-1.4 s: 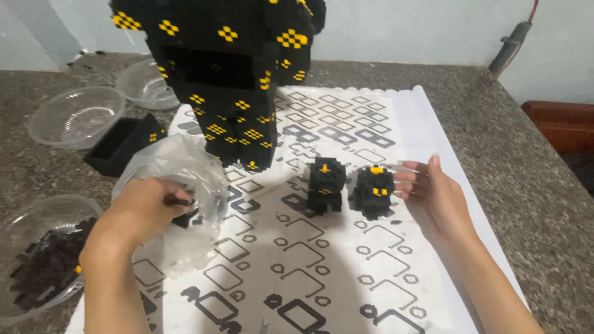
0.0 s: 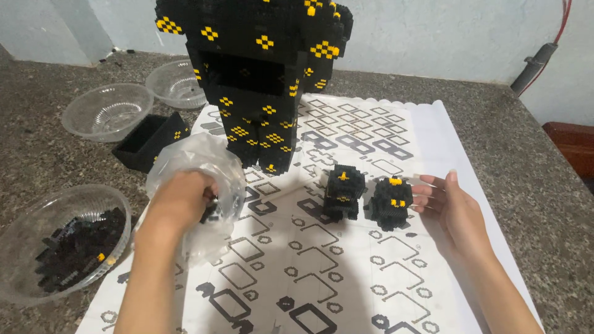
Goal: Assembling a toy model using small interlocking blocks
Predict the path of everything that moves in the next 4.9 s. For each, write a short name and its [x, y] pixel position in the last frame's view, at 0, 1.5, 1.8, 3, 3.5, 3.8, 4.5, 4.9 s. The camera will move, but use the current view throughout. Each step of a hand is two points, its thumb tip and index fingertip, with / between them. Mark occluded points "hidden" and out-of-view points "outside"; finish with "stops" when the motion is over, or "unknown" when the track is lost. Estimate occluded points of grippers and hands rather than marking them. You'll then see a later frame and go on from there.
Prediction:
small black block assembly: hidden hidden [217, 205] [386, 220] [379, 235] stops
left hand: [191, 203]/[210, 206] [210, 212]/[215, 208] [212, 211]/[211, 211] [380, 226]/[377, 215] [368, 211]/[374, 212] [375, 220]/[380, 211] [373, 221]/[378, 222] [375, 220]/[378, 227]
right hand: [452, 171]/[421, 177] [457, 171]/[424, 177] [471, 170]/[434, 174] [385, 230]/[389, 218] [382, 240]/[383, 219] [386, 240]/[387, 219] [385, 245]/[392, 225] [383, 242]/[390, 224]

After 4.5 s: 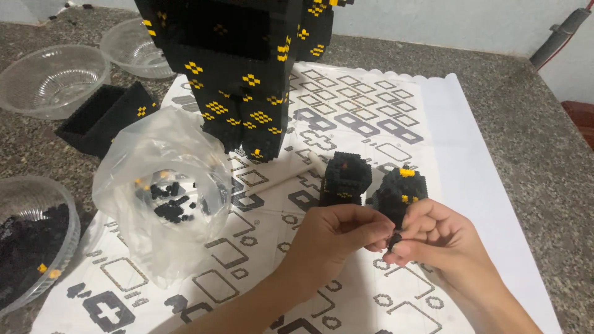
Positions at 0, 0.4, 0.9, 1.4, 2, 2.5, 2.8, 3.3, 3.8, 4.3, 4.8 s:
small white plastic hammer: [297, 171] [297, 171] [297, 171] [297, 171] [297, 171] [297, 171] [297, 171] [297, 171] [297, 171] [304, 169] [331, 163]
small black block assembly: [394, 241] [391, 241] [388, 241] [389, 241] [386, 244] [383, 248] [382, 250] [380, 249] [376, 253] [362, 257] [361, 255]
left hand: [386, 228]/[391, 227] [389, 227]/[391, 234] [386, 226]/[390, 228] [386, 226]/[387, 231] [389, 227]/[388, 236] [387, 229]/[385, 236] [388, 230]/[385, 235] [386, 232]/[385, 234] [379, 215]/[373, 219] [298, 182]/[289, 178] [312, 169]/[326, 181]
right hand: [396, 250]/[405, 226] [394, 248]/[403, 226] [392, 248]/[401, 226] [391, 248]/[400, 226] [389, 248]/[401, 229] [388, 251]/[410, 236] [388, 250]/[412, 237] [386, 248]/[412, 238] [380, 258]/[388, 246] [365, 258]/[355, 259] [365, 263]/[358, 248]

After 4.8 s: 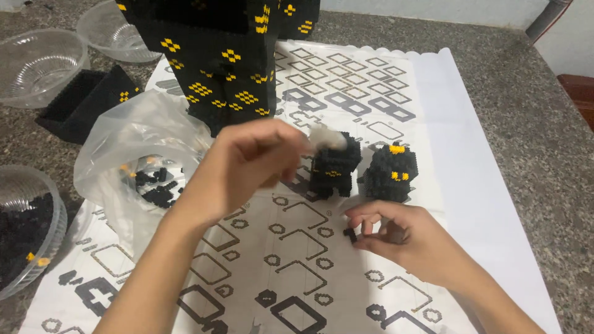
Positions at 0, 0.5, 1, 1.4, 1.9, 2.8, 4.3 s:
small white plastic hammer: [315, 141] [345, 226] [347, 228] [347, 218] [350, 223] [351, 228] [353, 229]
left hand: [295, 149]/[310, 160] [341, 225]/[331, 231] [342, 230]/[337, 234] [344, 218]/[334, 224] [345, 223]/[337, 227] [345, 228]/[338, 235] [348, 230]/[341, 234]
right hand: [355, 243]/[348, 228] [358, 242]/[348, 223] [357, 239]/[351, 230] [356, 242]/[353, 230] [350, 249]/[357, 235] [350, 249]/[349, 220] [359, 248]/[350, 222]

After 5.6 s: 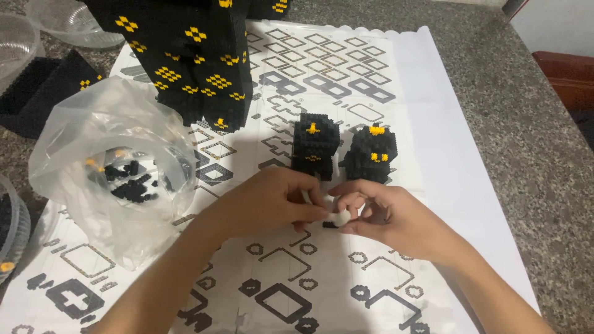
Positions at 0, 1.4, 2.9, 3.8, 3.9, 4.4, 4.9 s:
small white plastic hammer: [331, 215] [337, 215] [276, 196] hidden hidden hidden [265, 192]
small black block assembly: [330, 225] [331, 224] [331, 227] [327, 220] [328, 219] [326, 211] [334, 199]
left hand: [327, 216]/[321, 219] [330, 214]/[328, 218] [250, 192]/[264, 200] [317, 226]/[314, 225] [319, 224]/[317, 225] [316, 218]/[313, 217] [138, 184]/[160, 188]
right hand: [340, 228]/[337, 214] [340, 230]/[337, 214] [339, 229]/[328, 205] [342, 222]/[334, 190] [340, 221]/[333, 191] [336, 220]/[329, 204] [344, 205]/[334, 193]

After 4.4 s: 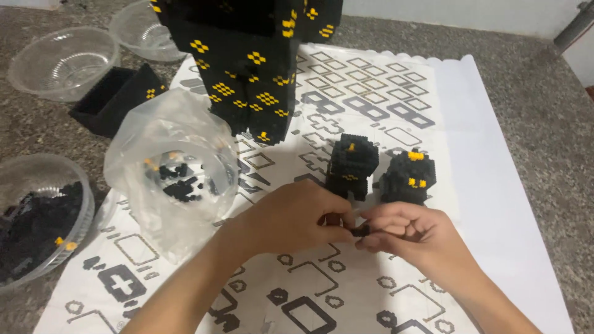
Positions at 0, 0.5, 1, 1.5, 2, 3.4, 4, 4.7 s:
small black block assembly: [359, 230] [368, 219] [378, 214] [374, 219] [364, 224] stops
tiny black block: hidden hidden hidden hidden [373, 204] [374, 216] stops
left hand: [350, 236]/[346, 235] [191, 185]/[208, 191] [181, 164]/[188, 158] [362, 179]/[375, 163] [367, 202]/[375, 189] [376, 210]/[379, 199] stops
right hand: [368, 241]/[362, 224] [377, 226]/[368, 214] [387, 217]/[377, 205] [382, 223]/[378, 213] [374, 230]/[370, 216] [380, 232]/[393, 226] stops

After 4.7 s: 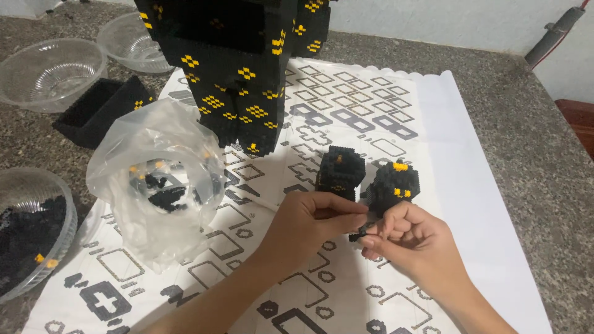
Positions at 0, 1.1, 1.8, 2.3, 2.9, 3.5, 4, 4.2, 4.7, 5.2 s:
small white plastic hammer: [265, 204] [265, 204] [265, 204] hidden hidden [365, 242] [370, 241] [369, 243] [367, 260] hidden
small black block assembly: [356, 236] [356, 236] [356, 238] [349, 252] [349, 254] [347, 256] [348, 258] [347, 258] [349, 260] [352, 262]
tiny black block: [363, 227] [361, 228] [355, 236] [351, 241] [349, 240] hidden hidden hidden hidden hidden
left hand: [365, 220]/[367, 209] [364, 221]/[367, 211] [364, 222]/[369, 216] [347, 230]/[357, 225] [310, 208]/[305, 213] [355, 245]/[344, 253] [359, 247]/[359, 254] [359, 248]/[356, 255] [358, 260]/[349, 266] [355, 255]/[347, 267]
right hand: [369, 241]/[384, 236] [368, 241]/[383, 236] [368, 243]/[383, 238] [357, 258]/[367, 244] [352, 266]/[344, 236] [355, 263]/[354, 236] [356, 263]/[356, 234] [355, 264]/[356, 237] [362, 266]/[352, 237] [362, 268]/[353, 239]

